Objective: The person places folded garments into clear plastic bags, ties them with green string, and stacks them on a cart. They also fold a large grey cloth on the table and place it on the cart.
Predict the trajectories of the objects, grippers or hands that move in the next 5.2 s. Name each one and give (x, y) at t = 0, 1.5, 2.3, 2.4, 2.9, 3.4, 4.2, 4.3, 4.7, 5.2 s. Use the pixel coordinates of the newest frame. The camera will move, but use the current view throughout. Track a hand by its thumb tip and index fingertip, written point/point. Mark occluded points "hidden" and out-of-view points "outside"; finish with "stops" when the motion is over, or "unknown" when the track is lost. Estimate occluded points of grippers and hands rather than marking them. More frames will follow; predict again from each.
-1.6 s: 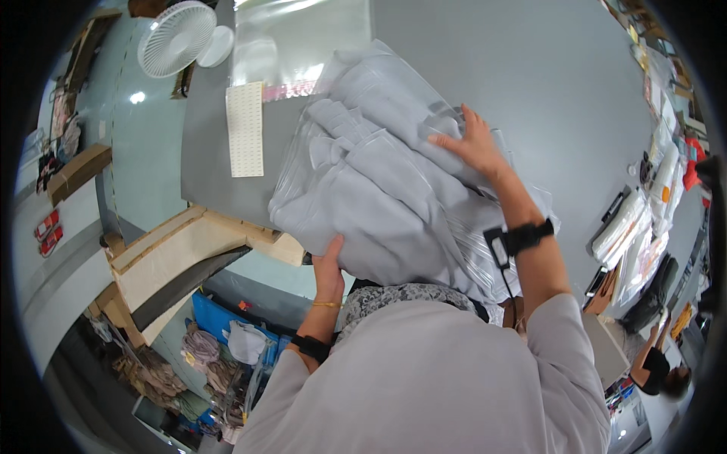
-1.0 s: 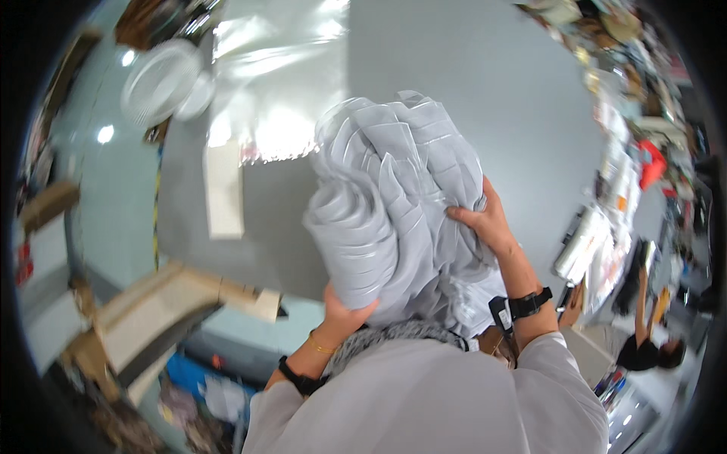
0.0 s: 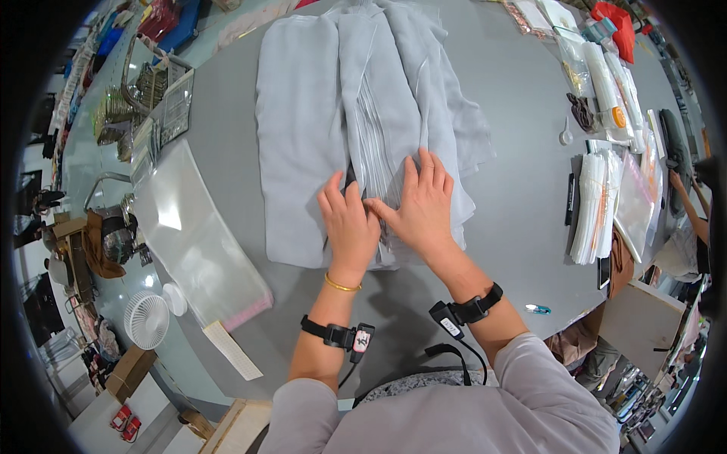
stack of light grey cloth: (363, 136) (363, 194) (352, 186) (354, 182) (306, 184) (270, 180) (228, 230) (250, 221) (244, 264) (265, 309)
left hand: (370, 203)/(356, 183) (366, 123)/(374, 117) (407, 222)/(400, 195) (439, 208)/(421, 182) (411, 148)/(403, 132) (163, 263)/(152, 261) (272, 243)/(247, 223) (270, 243)/(246, 223) (272, 245)/(253, 230) (356, 412)/(350, 409)
right hand: (378, 202)/(417, 159) (461, 185)/(462, 157) (471, 202)/(471, 207) (461, 201)/(463, 204) (431, 205)/(438, 187) (366, 239)/(394, 197) (461, 138)/(476, 116) (544, 131)/(543, 116) (541, 192)/(545, 174) (533, 203)/(550, 188)

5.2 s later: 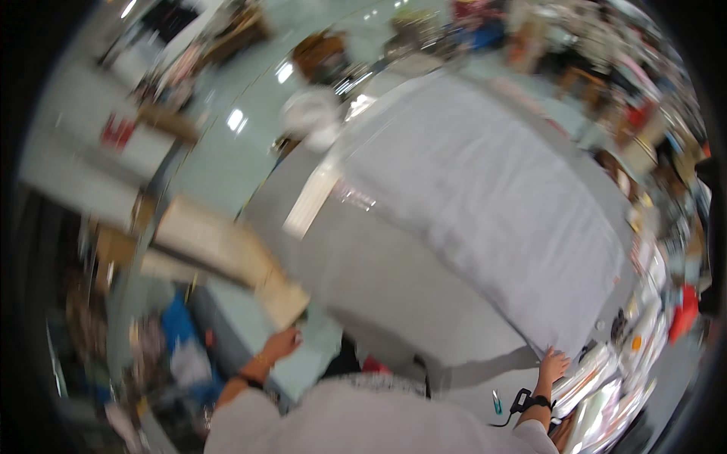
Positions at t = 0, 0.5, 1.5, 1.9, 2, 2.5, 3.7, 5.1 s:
stack of light grey cloth: (488, 193) (137, 377) stops
stack of light grey cloth: (190, 363) (190, 363) (190, 363) (194, 366) (199, 366) (193, 364) (282, 407) (439, 302)
white fabric tie strip: hidden hidden hidden (181, 369) (186, 369) (185, 365) hidden (382, 303)
left hand: (301, 342)/(298, 335) (288, 423)/(288, 423) (195, 372)/(200, 372) (185, 373)/(185, 372) (188, 372)/(188, 373) (184, 366)/(188, 370) (213, 405)/(216, 402) (391, 298)/(385, 302)
right hand: (548, 347)/(563, 351) (391, 322)/(395, 318) (221, 308)/(226, 309) (226, 331)/(223, 333) (226, 356)/(223, 358) (213, 366)/(220, 368) (267, 440)/(294, 433) (491, 392)/(506, 393)

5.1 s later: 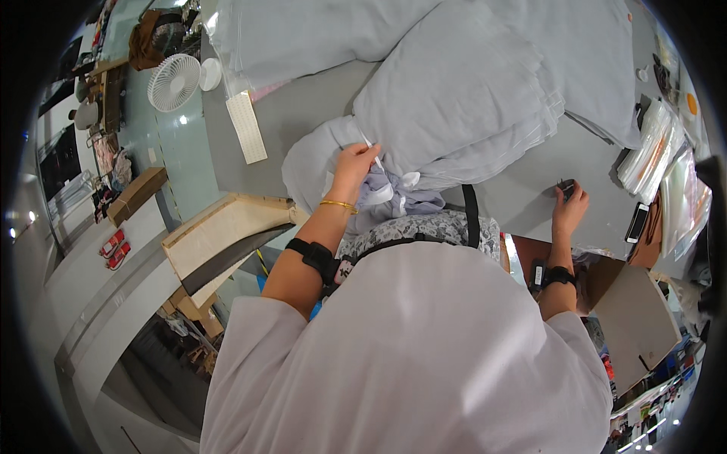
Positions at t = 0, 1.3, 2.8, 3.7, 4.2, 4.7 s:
stack of light grey cloth: (437, 113) (393, 124) (442, 112) outside outside outside
small teal thread snips: (565, 187) hidden (589, 205) stops
left hand: (378, 146)/(377, 154) (385, 174)/(390, 181) (383, 88)/(382, 77) (469, 11)/outside (511, 23)/(489, 12) outside
right hand: (559, 187)/(576, 183) (379, 152)/(397, 165) (474, 127)/(476, 120) outside (504, 26)/(519, 26) (452, 15)/(489, 7)

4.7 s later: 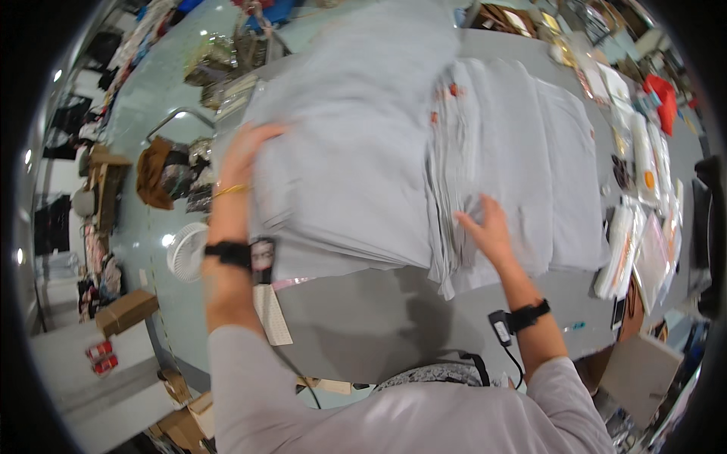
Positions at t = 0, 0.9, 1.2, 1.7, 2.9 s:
stack of light grey cloth: (403, 165) (410, 179) (415, 176) (471, 144) (447, 175)
left hand: (278, 131)/(287, 130) (275, 198)/(272, 194) (253, 120)/(258, 118) (188, 161)/(186, 158) (261, 253)/(261, 244)
right hand: (457, 217)/(484, 196) (451, 219)/(466, 204) (532, 157)/(534, 156) (634, 230)/(631, 227) (592, 287)/(604, 280)

